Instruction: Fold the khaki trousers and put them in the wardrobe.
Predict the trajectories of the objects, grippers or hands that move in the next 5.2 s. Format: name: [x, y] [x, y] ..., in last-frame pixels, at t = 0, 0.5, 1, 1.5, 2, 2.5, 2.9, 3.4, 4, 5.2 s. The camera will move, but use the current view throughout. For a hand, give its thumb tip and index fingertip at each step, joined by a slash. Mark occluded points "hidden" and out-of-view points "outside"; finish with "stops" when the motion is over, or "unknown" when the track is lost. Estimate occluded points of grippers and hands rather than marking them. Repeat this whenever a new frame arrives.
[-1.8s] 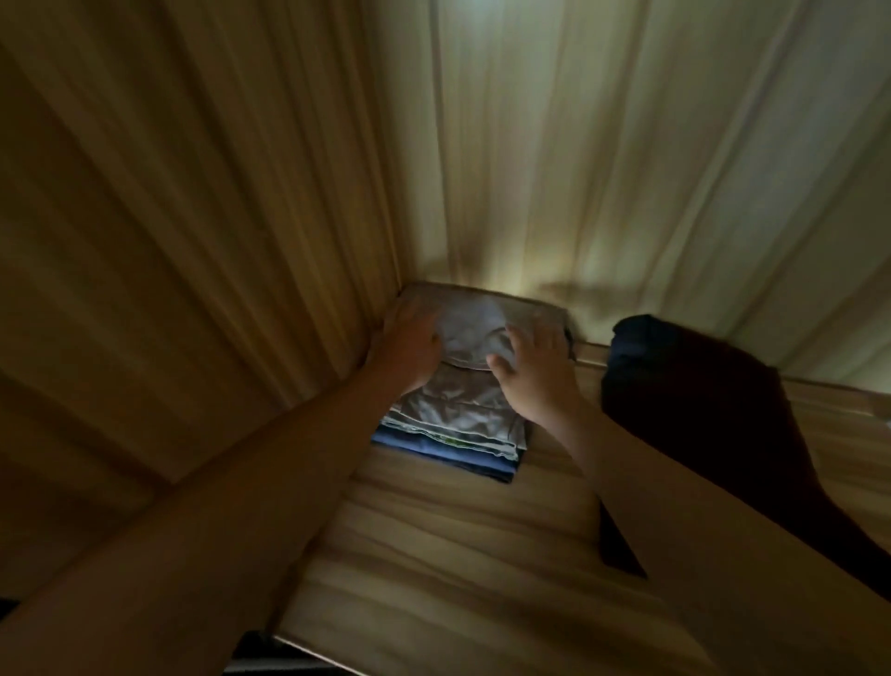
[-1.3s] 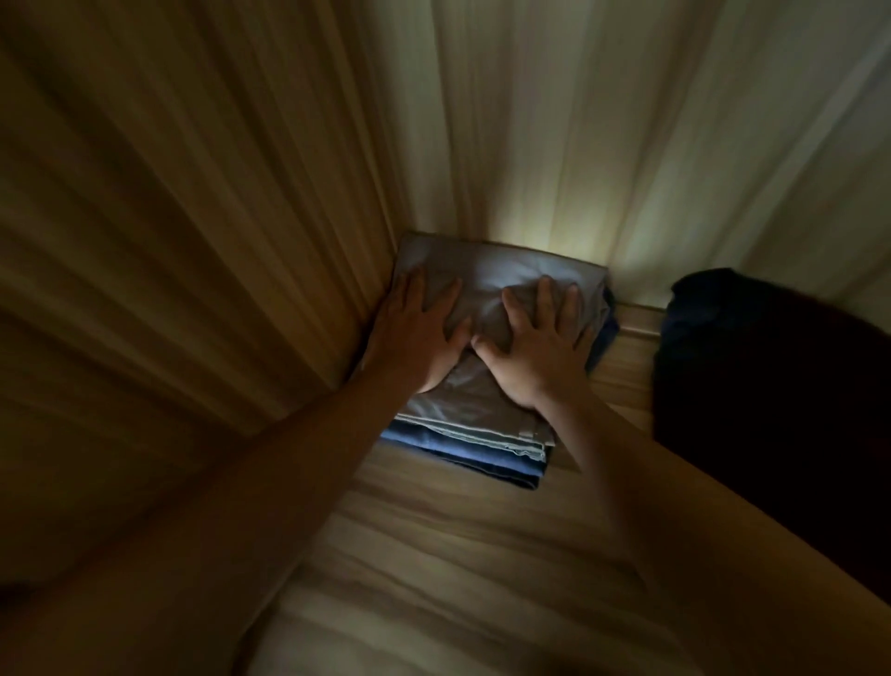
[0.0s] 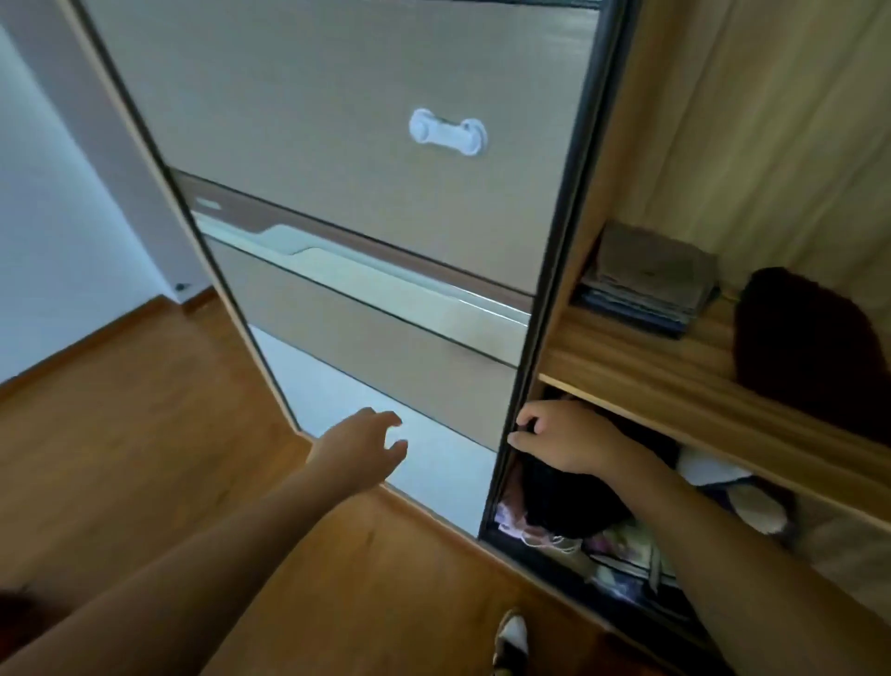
left hand: [409, 437]/[402, 416] [20, 515]/[16, 499] outside outside outside outside outside outside unknown
right hand: [507, 436]/[519, 428] [173, 424]/[196, 409] [2, 330]/[22, 327] outside outside outside outside outside unknown

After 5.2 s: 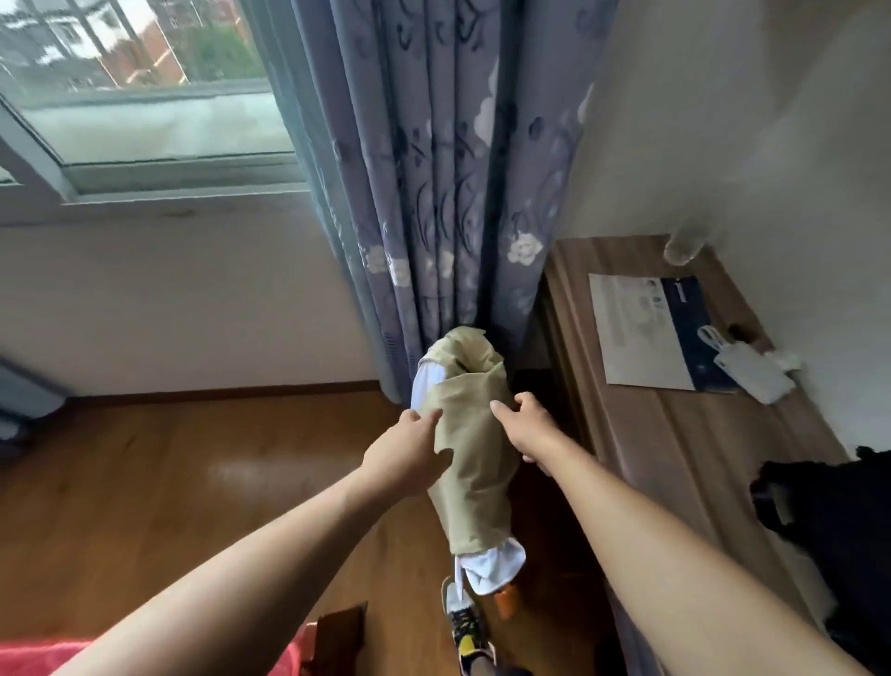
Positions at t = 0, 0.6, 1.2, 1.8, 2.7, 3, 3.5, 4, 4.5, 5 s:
khaki trousers: [472, 435] [481, 445] [413, 347] outside outside outside outside outside outside outside
left hand: [453, 450]/[440, 411] [450, 434]/[435, 383] [198, 407]/[179, 371] outside unknown
right hand: [491, 400]/[514, 396] [506, 343]/[496, 345] [30, 388]/outside outside unknown

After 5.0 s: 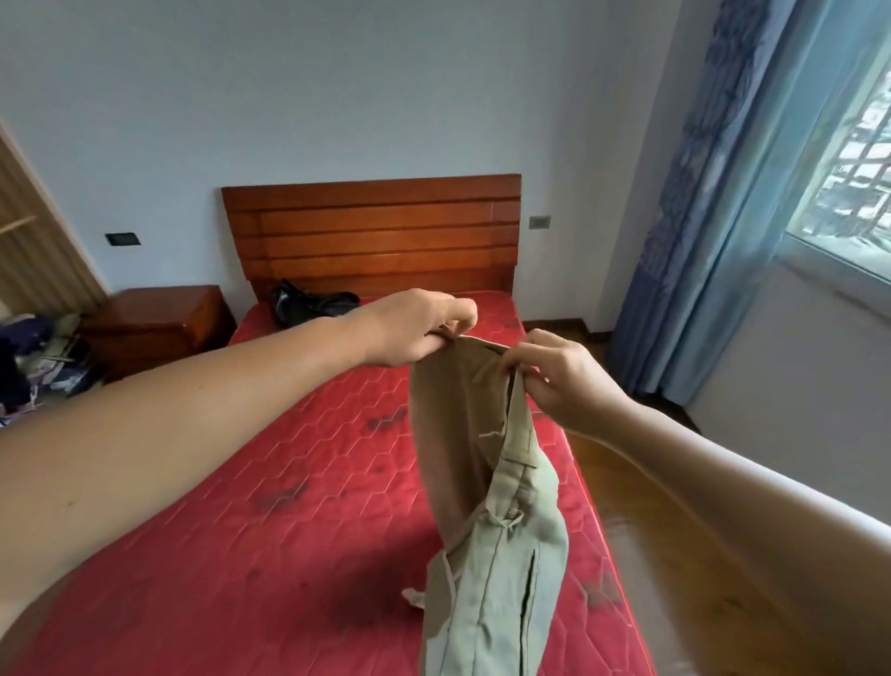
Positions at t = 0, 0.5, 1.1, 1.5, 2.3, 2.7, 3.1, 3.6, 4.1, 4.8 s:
khaki trousers: [490, 509] [402, 415] [318, 440] [359, 462] [380, 420] [389, 459] [402, 469] [367, 478] [370, 466] [375, 350]
left hand: [441, 339]/[461, 331] [359, 274]/[395, 285] [204, 304]/[208, 305] [203, 361]/[192, 359] [267, 285]/[235, 320] [401, 345]/[394, 325] [341, 364]/[381, 343] [316, 346]/[363, 337] [297, 355]/[305, 332] [231, 163]/[219, 52]
right hand: [527, 369]/[502, 369] [496, 486]/[511, 456] [473, 387]/[448, 372] [458, 321]/[463, 339] [484, 254]/[503, 292] [408, 326]/[387, 336] [464, 360]/[458, 362] [433, 398]/[437, 394] [420, 392]/[456, 377] [449, 245]/[439, 230]

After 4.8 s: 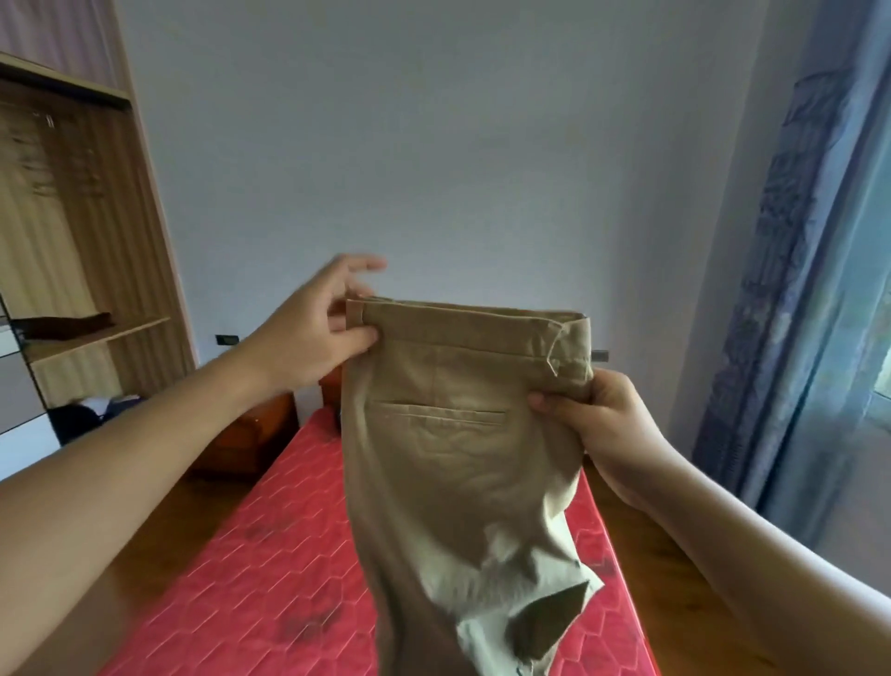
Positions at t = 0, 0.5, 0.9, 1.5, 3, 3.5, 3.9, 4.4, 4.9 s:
khaki trousers: [466, 488] [446, 511] [434, 502] [382, 511] [383, 605] [441, 594] [527, 625] [478, 581] outside
left hand: [380, 331]/[391, 266] [463, 358]/[466, 341] [441, 333]/[446, 310] [342, 353]/[358, 325] [321, 476]/[334, 436] [338, 428]/[292, 378] [448, 529]/[468, 514] [425, 456]/[427, 442] outside
right hand: [534, 402]/[527, 389] [495, 456]/[503, 442] [545, 475]/[535, 495] [527, 486]/[508, 475] [461, 451]/[467, 455] [599, 470]/[679, 424] [602, 551]/[583, 536] [505, 471]/[497, 453] outside

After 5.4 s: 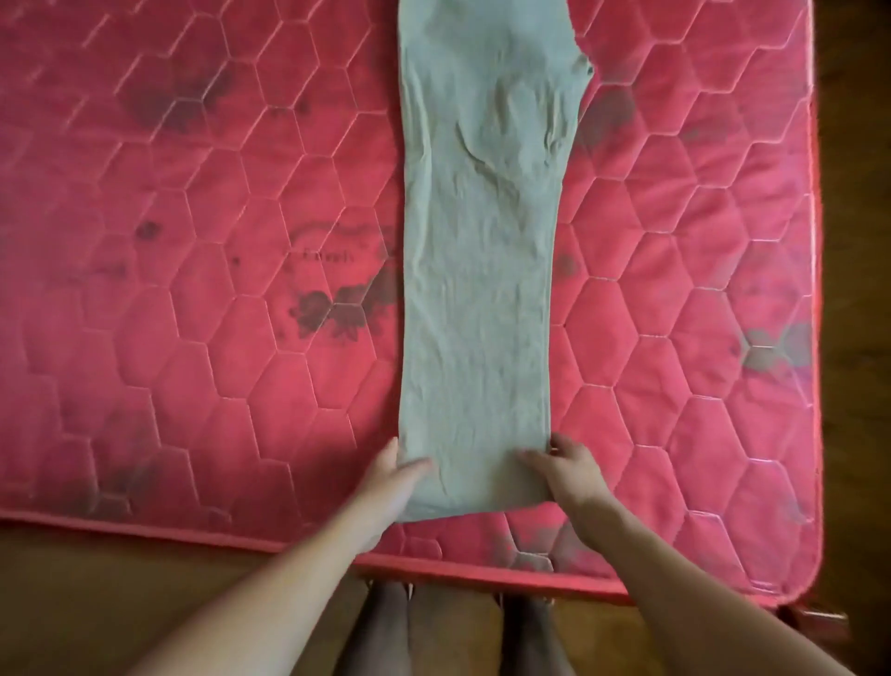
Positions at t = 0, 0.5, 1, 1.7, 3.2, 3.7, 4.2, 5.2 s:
khaki trousers: [480, 223] [478, 271] [480, 250] [481, 274] [483, 283] [483, 283] [483, 283] [480, 324]
left hand: [431, 466]/[429, 447] [413, 531]/[407, 473] [394, 463]/[411, 434] [424, 479]/[431, 449] [445, 440]/[438, 384] [448, 344]/[443, 295] [418, 375]/[392, 334] [402, 461]/[391, 431]
right hand: [523, 458]/[528, 446] [536, 531]/[542, 464] [539, 477]/[534, 474] [526, 465]/[522, 467] [482, 451]/[492, 390] [473, 346]/[486, 287] [517, 361]/[526, 325] [519, 465]/[514, 463]

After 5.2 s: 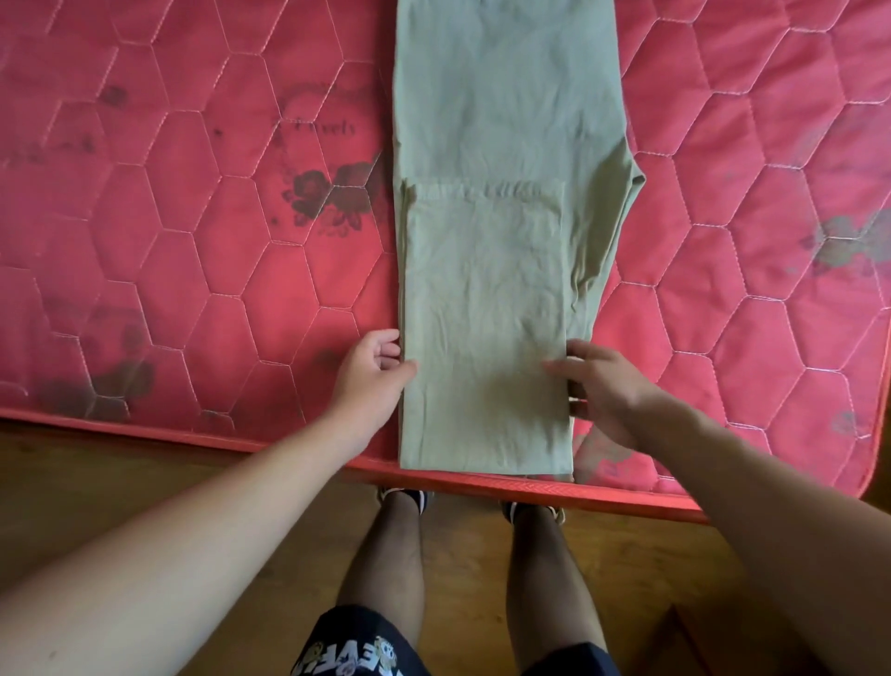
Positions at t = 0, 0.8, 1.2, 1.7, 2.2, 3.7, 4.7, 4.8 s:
khaki trousers: [501, 223] [500, 228] [505, 237] [504, 243] [502, 233] [495, 263] [496, 245] [496, 246]
left hand: [413, 362]/[400, 332] [415, 385]/[405, 348] [428, 381]/[429, 375] [438, 392]/[439, 375] [448, 269]/[444, 263] [433, 151]/[418, 166] [420, 343]/[421, 341] [420, 372]/[418, 376]
right hand: [543, 368]/[536, 369] [537, 398]/[508, 387] [555, 402]/[520, 384] [550, 407]/[529, 398] [539, 291]/[533, 292] [532, 178]/[529, 187] [550, 322]/[545, 329] [544, 357]/[540, 356]

